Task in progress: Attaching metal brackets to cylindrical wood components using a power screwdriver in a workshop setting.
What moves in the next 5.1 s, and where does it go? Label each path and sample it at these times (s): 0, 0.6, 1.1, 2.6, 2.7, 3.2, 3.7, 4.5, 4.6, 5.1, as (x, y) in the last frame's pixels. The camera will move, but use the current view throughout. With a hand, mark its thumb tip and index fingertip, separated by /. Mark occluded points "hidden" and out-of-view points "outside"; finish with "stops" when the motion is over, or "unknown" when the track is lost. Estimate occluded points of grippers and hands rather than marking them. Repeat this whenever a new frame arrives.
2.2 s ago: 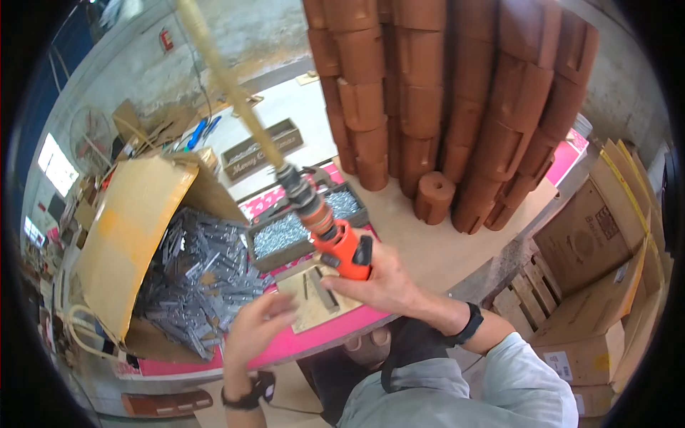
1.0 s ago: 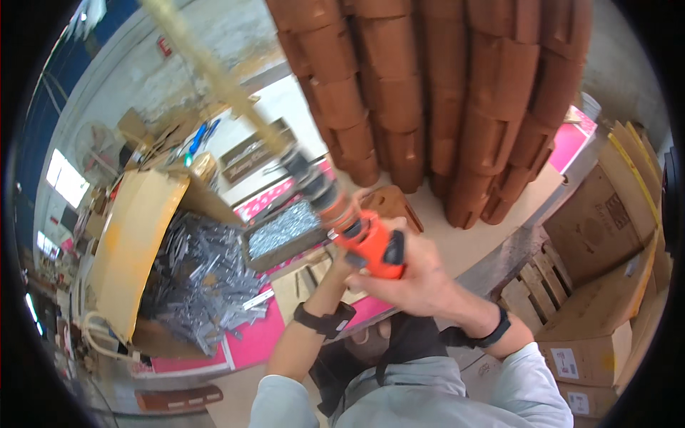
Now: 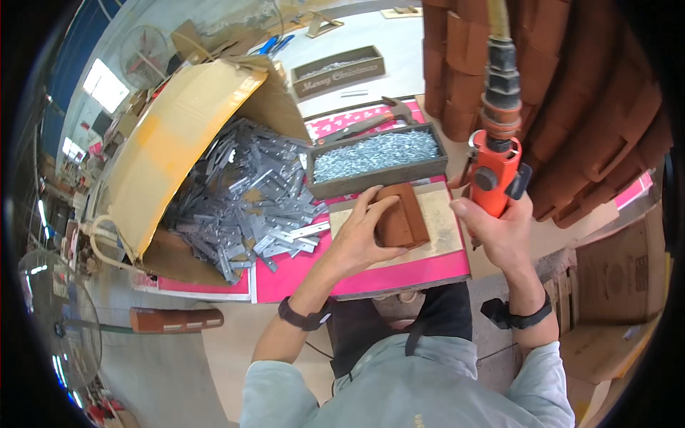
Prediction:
orange pneumatic screwdriver: (493, 177) (495, 175) (491, 175) (492, 139) (484, 140) (459, 185) (495, 133) (417, 98) (411, 98) (393, 107)
flat metal bracket: hidden hidden (323, 198) (405, 218) stops
left hand: (403, 254)/(396, 197) (289, 213)/(292, 200) (321, 205)/(321, 193) (389, 144)/(387, 138) (388, 144)/(384, 138) (383, 141)/(381, 137) (369, 136)/(369, 135) (383, 212)/(385, 200) (388, 215)/(388, 198) (396, 216)/(389, 189)
right hand: (455, 199)/(468, 171) (455, 203)/(465, 177) (454, 203)/(467, 171) (470, 144)/(465, 133) (452, 143)/(446, 132) (267, 193)/(269, 178) (469, 128)/(464, 116) (376, 130)/(395, 109) (370, 132)/(385, 104) (352, 140)/(375, 116)

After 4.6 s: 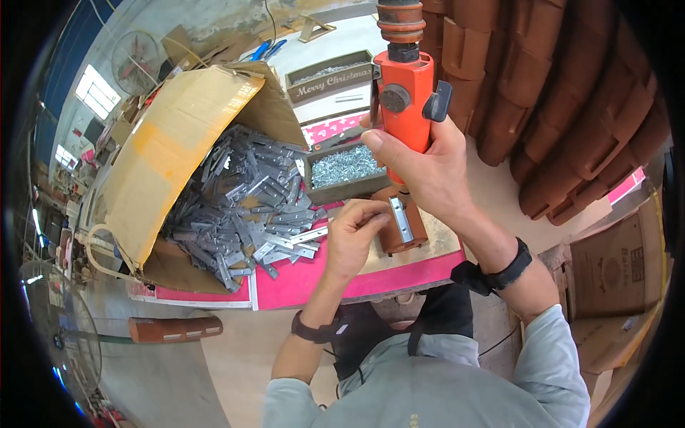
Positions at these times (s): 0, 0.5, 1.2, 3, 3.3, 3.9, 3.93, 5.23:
orange pneumatic screwdriver: (407, 105) (389, 114) (383, 116) (442, 110) (467, 132) (466, 135) (467, 135) (422, 130)
left hand: (384, 219)/(383, 202) (392, 219)/(384, 193) (388, 208)/(384, 187) (360, 168)/(356, 158) (350, 171)/(348, 165) (344, 172)/(341, 170) (344, 171)/(341, 169) (389, 235)/(388, 215)
right hand: (368, 139)/(381, 111) (351, 147)/(371, 123) (353, 143)/(375, 119) (402, 135)/(418, 107) (431, 152)/(445, 126) (432, 158)/(447, 132) (433, 157)/(447, 132) (382, 167)/(390, 132)

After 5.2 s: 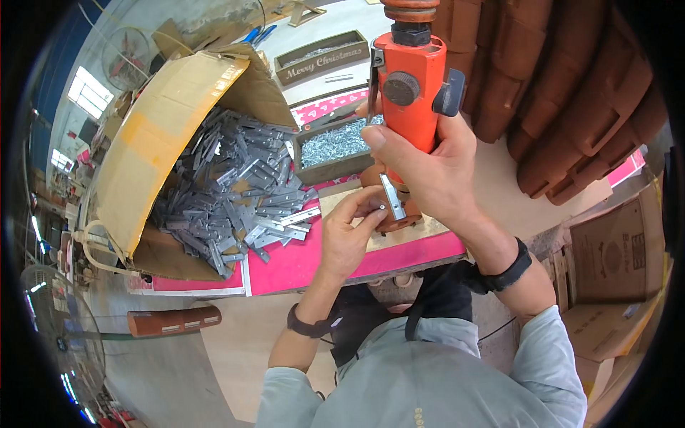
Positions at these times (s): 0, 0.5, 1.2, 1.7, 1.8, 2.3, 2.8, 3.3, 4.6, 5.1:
orange pneumatic screwdriver: (411, 96) (397, 100) (383, 113) (390, 121) (393, 122) (402, 126) (391, 125) (453, 118) (453, 126) (463, 123)
brown slotted wooden cylinder: (391, 199) (391, 199) (399, 214) (385, 208) (383, 207) (380, 204) (388, 207) (385, 187) (391, 193) (391, 193)
flat metal bracket: (393, 198) (393, 198) (407, 209) (396, 202) (394, 201) (383, 194) (401, 208) hidden hidden hidden
flat metal bracket: hidden hidden hidden hidden hidden hidden hidden hidden (310, 206) (392, 191)
left hand: (383, 213)/(382, 192) (390, 216)/(386, 192) (389, 208)/(384, 189) (399, 222)/(388, 195) (398, 221)/(386, 193) (398, 224)/(389, 185) (399, 225)/(390, 189) (414, 214)/(414, 184) (311, 215)/(310, 203) (390, 220)/(405, 203)
right hand: (369, 137)/(377, 100) (358, 139)/(369, 102) (350, 146)/(378, 119) (350, 160)/(376, 124) (351, 162)/(376, 124) (366, 156)/(377, 133) (357, 160)/(373, 125) (421, 145)/(433, 107) (422, 152)/(430, 117) (427, 149)/(440, 117)

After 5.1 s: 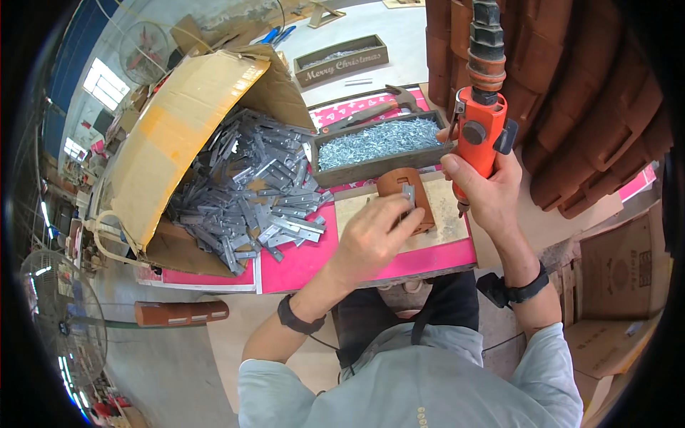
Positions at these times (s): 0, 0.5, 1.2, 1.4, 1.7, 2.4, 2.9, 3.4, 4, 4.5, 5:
orange pneumatic screwdriver: (478, 135) (473, 138) (469, 138) (471, 138) (470, 139) (465, 138) (471, 120) (467, 114) (420, 86) (402, 83) (399, 77)
flat metal bracket: (408, 199) (414, 212) (414, 223) (413, 223) (414, 225) (407, 205) stops
small silver screw: hidden hidden hidden hidden hidden hidden hidden hidden (383, 193) (398, 191) (397, 193)
left hand: (404, 226)/(419, 211) (419, 249)/(419, 241) (416, 252)/(412, 249) (417, 260)/(415, 254) (419, 255)/(421, 231) (415, 235)/(400, 186) (358, 153)/(360, 149) (352, 143)/(347, 140) (376, 190)/(376, 187) (390, 198)/(391, 189) (390, 198)/(386, 192)
right hand: (443, 159)/(457, 127) (437, 162)/(452, 136) (434, 161)/(451, 134) (435, 162)/(450, 134) (438, 162)/(448, 129) (435, 159)/(447, 126) (436, 144)/(450, 116) (433, 140)/(447, 112) (384, 116)/(401, 89) (361, 115)/(380, 88) (361, 108)/(371, 86)

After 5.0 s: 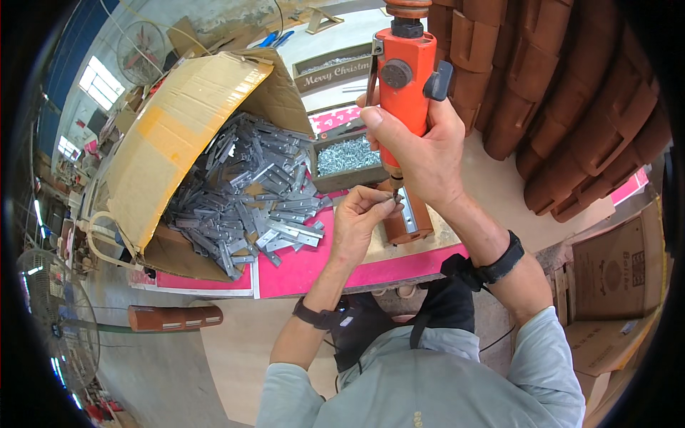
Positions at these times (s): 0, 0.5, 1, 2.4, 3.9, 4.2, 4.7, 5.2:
orange pneumatic screwdriver: (407, 86) (407, 85) (409, 88) (407, 117) (466, 114) (467, 114) (452, 107) (420, 121)
small silver screw: hidden hidden hidden hidden hidden hidden (376, 177) (400, 222)
left hand: (390, 203)/(386, 197) (394, 201)/(393, 185) (398, 198)/(392, 178) (412, 224)/(398, 179) (361, 163)/(359, 159) (360, 156)/(355, 154) (367, 177)/(373, 171) (398, 229)/(395, 206)
right hand: (370, 115)/(379, 93) (366, 115)/(383, 87) (369, 116)/(389, 92) (371, 143)/(390, 116) (432, 135)/(447, 112) (434, 135)/(447, 113) (417, 128)/(429, 100) (384, 155)/(393, 121)

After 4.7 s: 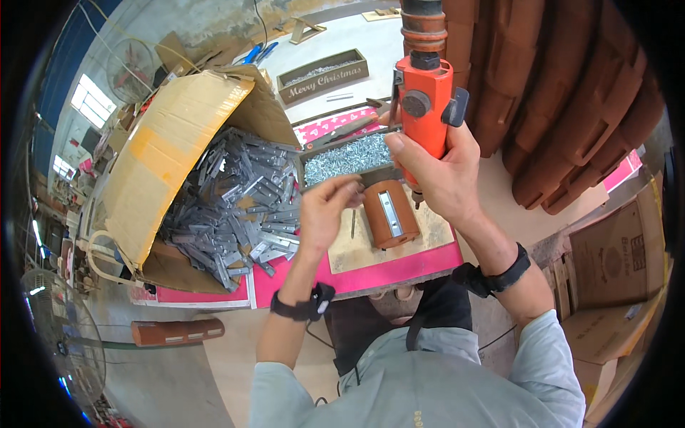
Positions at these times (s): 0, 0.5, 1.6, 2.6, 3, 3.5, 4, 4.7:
orange pneumatic screwdriver: (424, 111) (393, 128) (383, 140) (388, 143) (395, 150) (411, 155) (383, 137) (459, 147)
brown slotted wooden cylinder: (390, 214) (390, 214) (390, 226) (386, 224) (384, 225) (384, 221) (389, 224) (413, 216)
flat metal bracket: (391, 214) (391, 214) (396, 229) (393, 225) (388, 223) (387, 219) (401, 226) hidden
small silver screw: (361, 184) (387, 226) hidden hidden hidden hidden hidden hidden
left hand: (351, 185)/(357, 178) (385, 234)/(381, 211) (386, 226)/(386, 209) (389, 226)/(388, 211) (404, 238)/(389, 202) (404, 243)/(383, 199) (402, 244)/(384, 199) (409, 238)/(404, 202)
right hand: (390, 135)/(401, 106) (360, 164)/(367, 130) (354, 173)/(370, 138) (354, 181)/(371, 141) (354, 185)/(373, 142) (361, 199)/(376, 147) (354, 174)/(371, 136) (428, 173)/(443, 140)

